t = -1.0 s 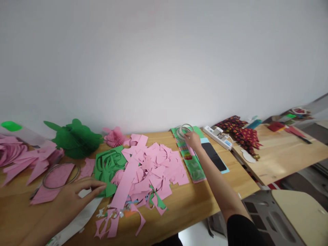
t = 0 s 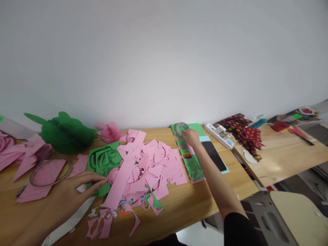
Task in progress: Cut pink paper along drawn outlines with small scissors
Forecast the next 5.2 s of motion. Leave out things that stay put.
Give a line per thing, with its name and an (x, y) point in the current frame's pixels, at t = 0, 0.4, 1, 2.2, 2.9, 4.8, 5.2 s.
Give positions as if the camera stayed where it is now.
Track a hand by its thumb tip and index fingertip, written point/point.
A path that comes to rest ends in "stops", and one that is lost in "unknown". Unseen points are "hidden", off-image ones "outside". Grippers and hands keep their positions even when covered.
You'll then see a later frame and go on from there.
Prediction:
left hand: (106, 181)/(106, 183) (109, 181)/(108, 184) (107, 183)/(107, 186) (113, 193)/(111, 167) (127, 195)/(140, 164) (106, 180)/(104, 167) (122, 176)/(122, 163)
right hand: (182, 134)/(180, 136) (183, 134)/(182, 134) (180, 134)/(182, 134) (170, 173)/(169, 148) (159, 178)/(148, 159) unknown

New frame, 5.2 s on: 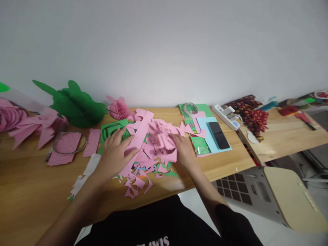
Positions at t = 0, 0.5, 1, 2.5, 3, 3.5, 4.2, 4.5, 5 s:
pile of pink paper scraps: (154, 143) (159, 142) (162, 142) (154, 144) (154, 137) (161, 134) (166, 135) (165, 137) (167, 138)
bunch of green paper offcuts: (115, 133) (115, 133) (115, 133) (115, 133) (115, 133) (120, 140) (122, 143) (113, 147) (102, 147)
left hand: (136, 148)/(134, 138) (166, 160)/(167, 139) (161, 158)/(164, 141) (127, 169)/(123, 153) (123, 162)/(118, 150) (111, 147)/(106, 141) (130, 147)/(126, 141) (113, 153)/(105, 144) (100, 154)/(94, 140)
right hand: (174, 148)/(169, 134) (188, 134)/(191, 128) (185, 136)/(185, 131) (137, 159)/(133, 146) (154, 146)/(152, 141) (129, 150)/(131, 140) (132, 141)/(132, 133) (143, 143)/(144, 135) (150, 143)/(149, 139)

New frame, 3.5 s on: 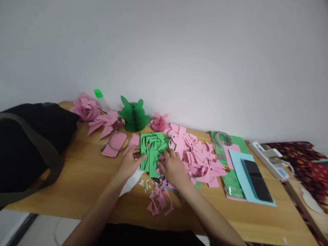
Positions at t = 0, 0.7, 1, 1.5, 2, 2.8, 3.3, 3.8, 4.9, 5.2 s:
pile of pink paper scraps: (194, 157) (200, 159) (196, 160) (199, 163) (182, 189) (180, 167) (178, 168) (176, 169) (194, 166) (197, 163)
bunch of green paper offcuts: (154, 150) (157, 153) (150, 155) (146, 153) (194, 148) (221, 150) (205, 157) hidden (240, 148) (241, 150)
left hand: (147, 154)/(142, 147) (162, 159)/(158, 152) (150, 161)/(143, 150) (146, 159)/(140, 145) (194, 152)/(187, 141) (190, 143)/(184, 143) unknown
right hand: (159, 162)/(161, 153) (165, 155)/(165, 146) (172, 159)/(173, 151) (179, 162)/(178, 157) (211, 142)/(204, 143) (220, 151)/(227, 150) (207, 160)/(216, 156) unknown

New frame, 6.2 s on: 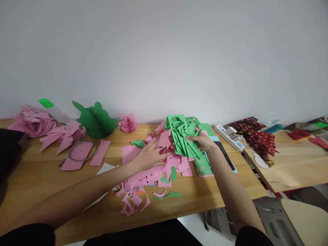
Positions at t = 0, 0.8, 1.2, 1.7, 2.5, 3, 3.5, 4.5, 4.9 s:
pile of pink paper scraps: (159, 161) (156, 162) (146, 166) (149, 174) (145, 173) (137, 166) (134, 171) (133, 179) (133, 179)
bunch of green paper offcuts: (184, 135) (180, 143) (167, 147) (168, 148) (168, 147) (164, 148) stops
white paper sheet: (102, 180) (102, 180) (102, 180) (102, 180) (102, 180) (102, 180) (102, 180) (90, 198) (124, 187)
small blue-handled scissors: hidden hidden hidden hidden hidden hidden (149, 182) (171, 165) (142, 198)
left hand: (164, 164)/(169, 154) (153, 155)/(160, 148) (146, 149)/(152, 147) (162, 159)/(162, 144) (162, 156)/(163, 140) (127, 199)/(127, 174) (121, 183)/(129, 170) (79, 205)/(90, 190) (117, 187)/(128, 177)
right hand: (184, 138)/(188, 130) (181, 146)/(184, 138) (169, 151)/(173, 142) (175, 136)/(177, 138) (186, 128)/(181, 129) (141, 208)/(139, 180) (149, 181)/(150, 178) (181, 168)/(182, 168) (149, 189)/(149, 190)

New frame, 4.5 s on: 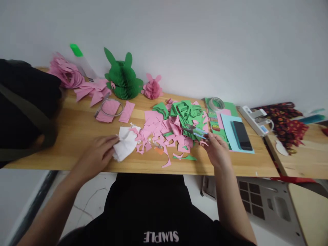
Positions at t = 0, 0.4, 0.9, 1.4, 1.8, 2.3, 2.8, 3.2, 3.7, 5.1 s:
pile of pink paper scraps: (160, 130) (160, 130) (160, 130) (160, 130) (160, 130) (168, 131) stops
white paper sheet: (126, 143) (153, 140) (148, 133) (148, 133) (148, 133) (148, 133) (145, 128) (151, 126) (158, 125) (115, 154)
small blue-handled scissors: (195, 132) (167, 153) (179, 142) (166, 144) (174, 130) (113, 121) (100, 128) (89, 132) (88, 134) (76, 143)
left hand: (114, 148)/(120, 141) (143, 142)/(151, 137) (121, 125)/(125, 125) (135, 160)/(135, 147) (154, 136)/(156, 125) (124, 116)/(124, 121) (108, 132)/(109, 135) (98, 134)/(100, 138) (96, 138)/(99, 140) (87, 147)/(90, 147)
right hand: (208, 134)/(206, 136) (176, 146)/(172, 149) (190, 135)/(189, 139) (174, 138)/(175, 141) (186, 125)/(188, 131) (164, 129)/(163, 127) (151, 128)/(149, 124) (159, 127)/(157, 125) (165, 129)/(161, 124) (118, 155)/(113, 154)

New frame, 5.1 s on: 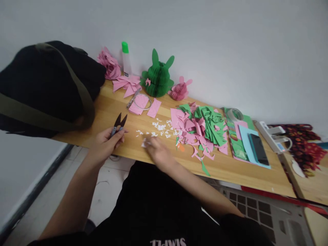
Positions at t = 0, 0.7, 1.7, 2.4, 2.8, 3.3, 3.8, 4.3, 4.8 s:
pile of pink paper scraps: (190, 130) (190, 130) (190, 130) (208, 128) (203, 125) (207, 121) stops
white paper sheet: (147, 143) (170, 126) hidden hidden hidden (188, 111) (183, 120) (183, 119) (189, 115)
small blue-handled scissors: (117, 126) (120, 119) (146, 107) (172, 110) (172, 110) (170, 110) (168, 111) (173, 109) (174, 107)
left hand: (126, 131)/(126, 133) (130, 123)/(126, 127) (153, 112)/(148, 118) (181, 114)/(171, 119) (180, 114)/(173, 119) (177, 114)/(170, 120) (175, 115)/(170, 119) (180, 113)/(175, 119) unknown
right hand: (146, 145)/(140, 144) (167, 129)/(161, 130) (162, 123)/(156, 123) (185, 117)/(183, 118) (181, 115)/(182, 114) (193, 111)/(184, 108) (187, 110)/(183, 112) (190, 113)/(184, 116) (173, 111)/(172, 112)

